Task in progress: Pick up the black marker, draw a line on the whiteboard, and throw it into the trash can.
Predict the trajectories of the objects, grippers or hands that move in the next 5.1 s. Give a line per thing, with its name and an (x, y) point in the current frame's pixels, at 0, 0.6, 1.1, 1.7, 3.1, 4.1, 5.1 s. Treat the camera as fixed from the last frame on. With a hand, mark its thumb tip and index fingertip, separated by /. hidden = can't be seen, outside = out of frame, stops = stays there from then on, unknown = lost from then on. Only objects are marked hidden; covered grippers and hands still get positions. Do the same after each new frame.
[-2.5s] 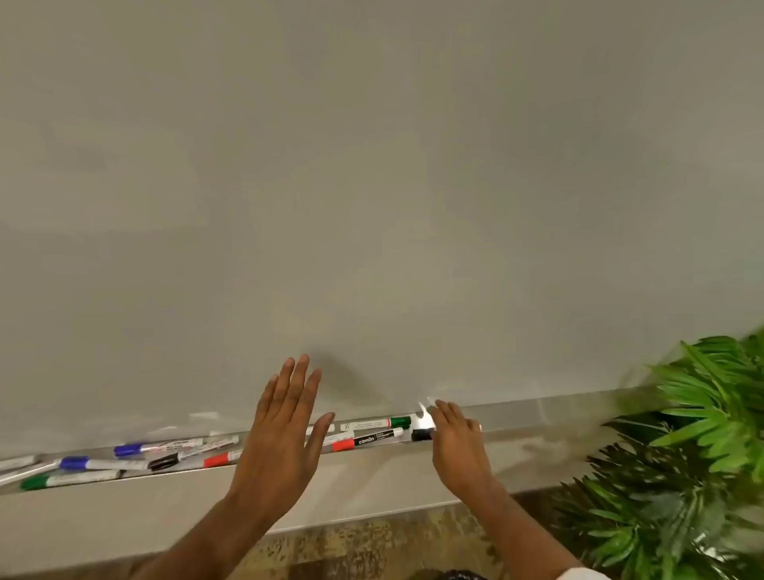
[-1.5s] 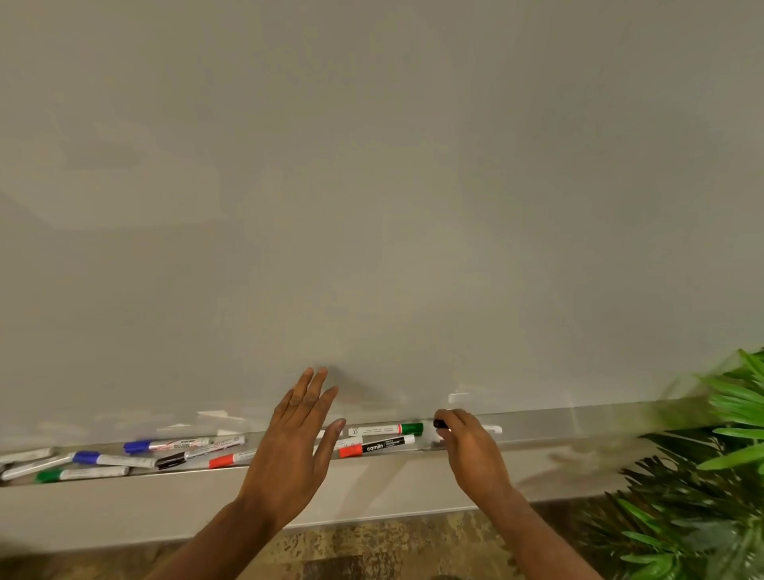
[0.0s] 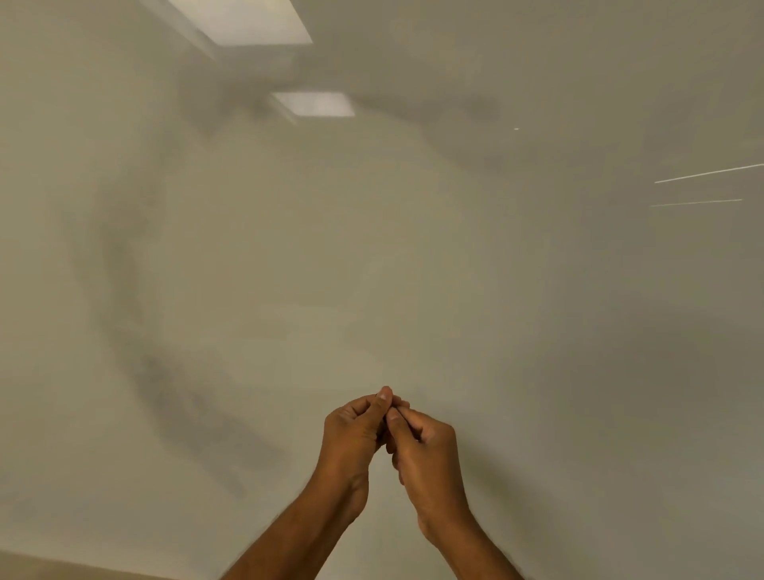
white marker with black cap: (395, 419) (377, 360) (389, 359) (440, 257) (383, 329) (635, 494) outside
left hand: (386, 390)/(405, 406) (361, 329)/(378, 340) (304, 254)/(320, 262) (328, 261)/(324, 239) (321, 254)/(343, 255) (557, 395)/(583, 390) outside
right hand: (393, 409)/(380, 399) (366, 341)/(356, 337) (382, 344)/(369, 367) (422, 251)/(414, 240) (363, 321)/(368, 304) (664, 496)/(632, 463) outside

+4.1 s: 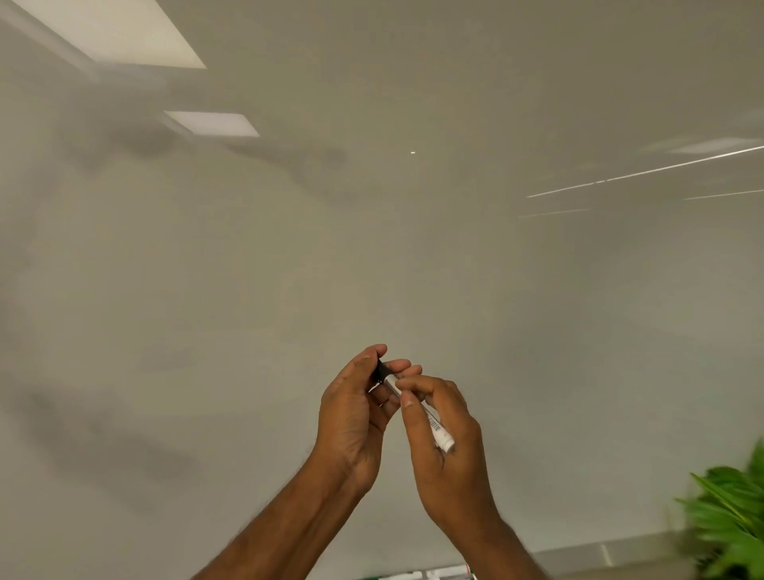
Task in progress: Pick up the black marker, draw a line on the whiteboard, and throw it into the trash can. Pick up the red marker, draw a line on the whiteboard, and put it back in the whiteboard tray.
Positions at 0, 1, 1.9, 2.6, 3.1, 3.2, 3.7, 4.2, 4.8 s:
white marker with black cap: (413, 407) outside outside outside outside outside hidden hidden hidden
left hand: (372, 356)/(389, 351) outside/(525, 572) outside outside outside outside outside/(404, 550) outside/(414, 554) outside/(418, 569)
right hand: (408, 396)/(397, 384) outside outside outside outside outside outside/(461, 573) outside/(447, 574) outside

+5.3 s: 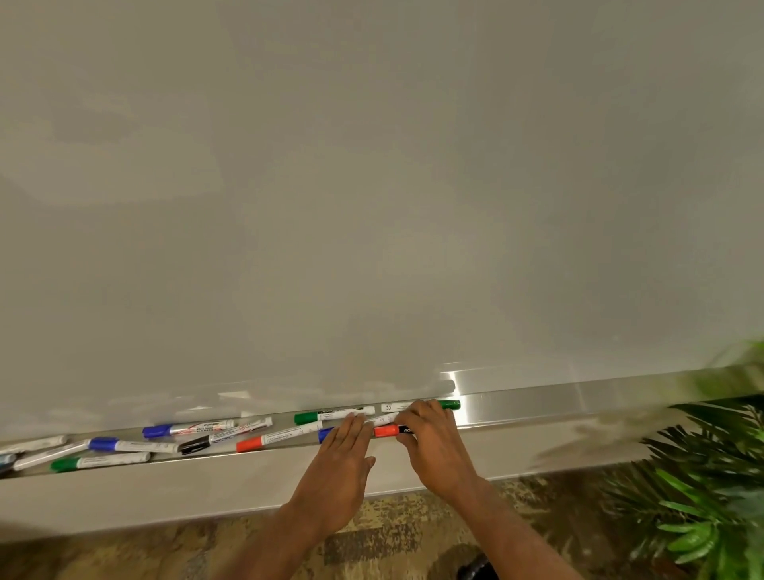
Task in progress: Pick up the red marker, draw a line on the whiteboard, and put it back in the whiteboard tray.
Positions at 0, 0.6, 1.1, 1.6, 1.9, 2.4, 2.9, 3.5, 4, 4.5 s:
red marker with black label: (401, 429) (356, 365) (159, 271) hidden hidden hidden hidden hidden hidden hidden
left hand: (372, 449)/(373, 446) (333, 349)/(353, 345) (119, 224)/(160, 227) unknown
right hand: (398, 436)/(393, 424) (348, 365)/(334, 341) (108, 258)/(108, 223) unknown

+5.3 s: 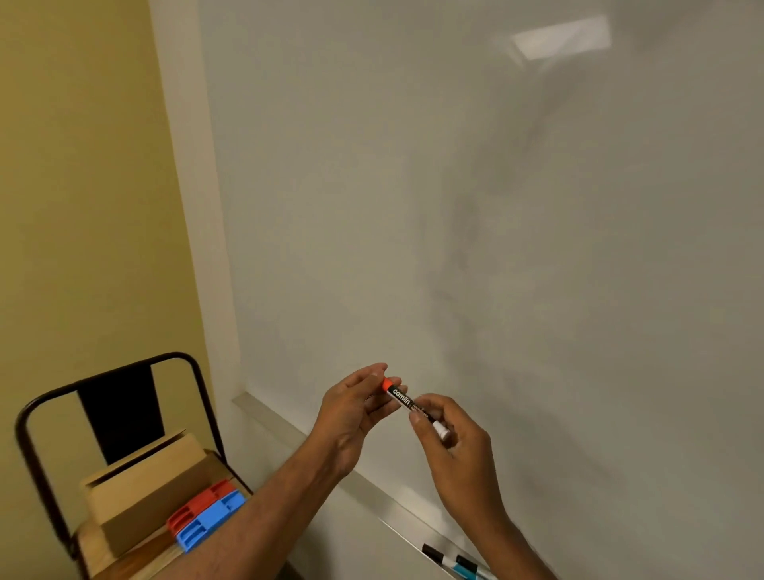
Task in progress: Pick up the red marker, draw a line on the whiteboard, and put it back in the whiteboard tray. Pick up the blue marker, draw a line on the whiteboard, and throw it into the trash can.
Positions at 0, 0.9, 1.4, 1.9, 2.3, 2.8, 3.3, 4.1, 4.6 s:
red marker with black label: (413, 408) (325, 447) (315, 451) (307, 454) (307, 461) (302, 457) stops
blue-barreled marker with black cap: (454, 566) (454, 566) (454, 566) (454, 566) (454, 566) (454, 566) (454, 566) (448, 545) (460, 474)
left hand: (378, 375)/(387, 370) (297, 429)/(301, 415) (289, 442)/(291, 424) (276, 439)/(284, 427) (283, 449)/(289, 431) (318, 461)/(324, 446) (391, 514)/(402, 502) (426, 521)/(432, 514) (446, 451)/(459, 457)
right hand: (414, 414)/(412, 405) (330, 447)/(331, 438) (315, 449)/(318, 440) (306, 450)/(310, 439) (308, 455)/(309, 449) (346, 478)/(343, 467) (444, 562)/(439, 549) (444, 553)/(438, 534) (454, 470)/(451, 450)

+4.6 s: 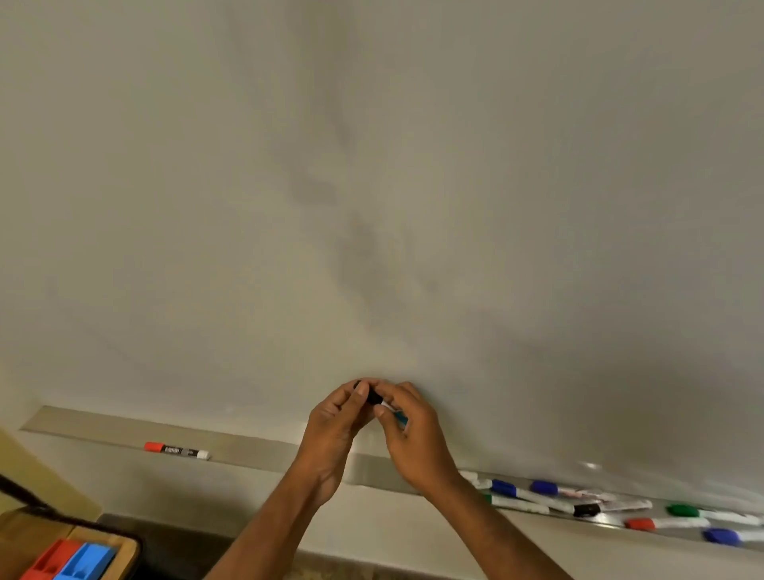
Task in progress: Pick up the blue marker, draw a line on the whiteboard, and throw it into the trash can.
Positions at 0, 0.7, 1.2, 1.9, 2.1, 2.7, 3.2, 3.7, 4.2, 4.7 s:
blue-barreled marker with black cap: (388, 407) (618, 283) outside outside outside outside hidden hidden hidden outside
left hand: (366, 390)/(382, 388) (543, 196)/(554, 191) outside (718, 70)/outside (720, 72)/outside outside/(750, 39) outside outside outside outside
right hand: (380, 405)/(371, 385) (580, 275)/(575, 227) outside outside outside outside outside outside unknown

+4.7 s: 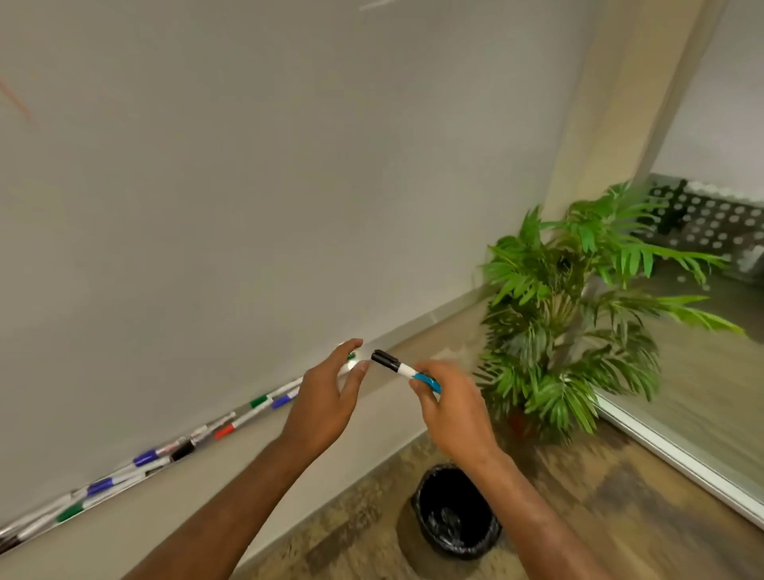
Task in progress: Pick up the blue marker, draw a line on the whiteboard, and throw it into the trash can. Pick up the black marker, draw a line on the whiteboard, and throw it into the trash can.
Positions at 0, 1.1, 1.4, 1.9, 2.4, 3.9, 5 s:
blue-barreled marker with black cap: (407, 372) (466, 469) (459, 483) (439, 484) hidden hidden hidden
white marker with black cap: hidden hidden hidden hidden (24, 522) (24, 522) outside
left hand: (364, 361)/(363, 339) (420, 437)/(412, 416) (413, 442)/(404, 421) (391, 432)/(382, 411) (295, 426)/(282, 396) outside outside
right hand: (416, 378)/(413, 369) (474, 471)/(471, 467) (474, 464)/(474, 453) (440, 438)/(441, 430) (329, 418)/(328, 408) (38, 524)/(13, 524) outside

